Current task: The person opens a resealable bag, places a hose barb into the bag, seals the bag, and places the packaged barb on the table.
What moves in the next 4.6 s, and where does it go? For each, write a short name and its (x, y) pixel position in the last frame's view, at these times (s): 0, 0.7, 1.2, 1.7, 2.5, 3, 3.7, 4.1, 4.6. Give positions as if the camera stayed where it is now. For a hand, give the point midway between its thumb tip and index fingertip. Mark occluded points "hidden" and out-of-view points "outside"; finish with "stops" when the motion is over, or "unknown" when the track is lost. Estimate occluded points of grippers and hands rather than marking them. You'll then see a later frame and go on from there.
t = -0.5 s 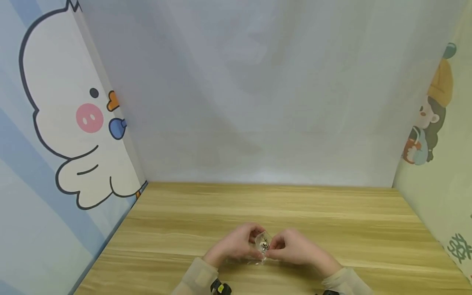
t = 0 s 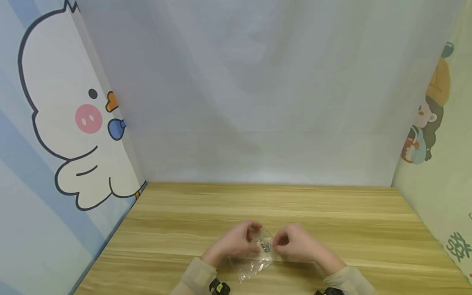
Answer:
clear resealable bag with small metal hose barbs: (255, 255) (270, 253) (266, 240) (271, 233) (271, 230) (274, 231) stops
left hand: (257, 234) (257, 224) (255, 215) (256, 211) (255, 208) (259, 210) (262, 213) (264, 212) (268, 213)
right hand: (270, 244) (277, 225) (278, 221) (281, 215) (282, 212) (283, 212) (280, 214) stops

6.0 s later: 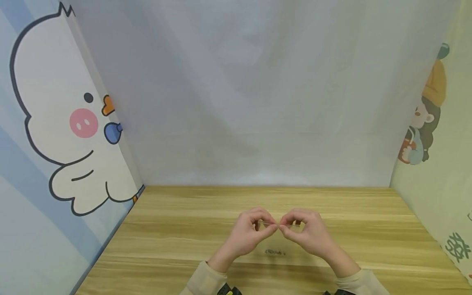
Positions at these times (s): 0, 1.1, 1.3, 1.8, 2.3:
clear resealable bag with small metal hose barbs: (277, 240) (278, 238) (280, 237) (279, 229) (278, 231)
left hand: (273, 221) (266, 221) (263, 226) (263, 227) (260, 232)
right hand: (274, 222) (281, 226) (281, 222) (282, 221) (285, 230)

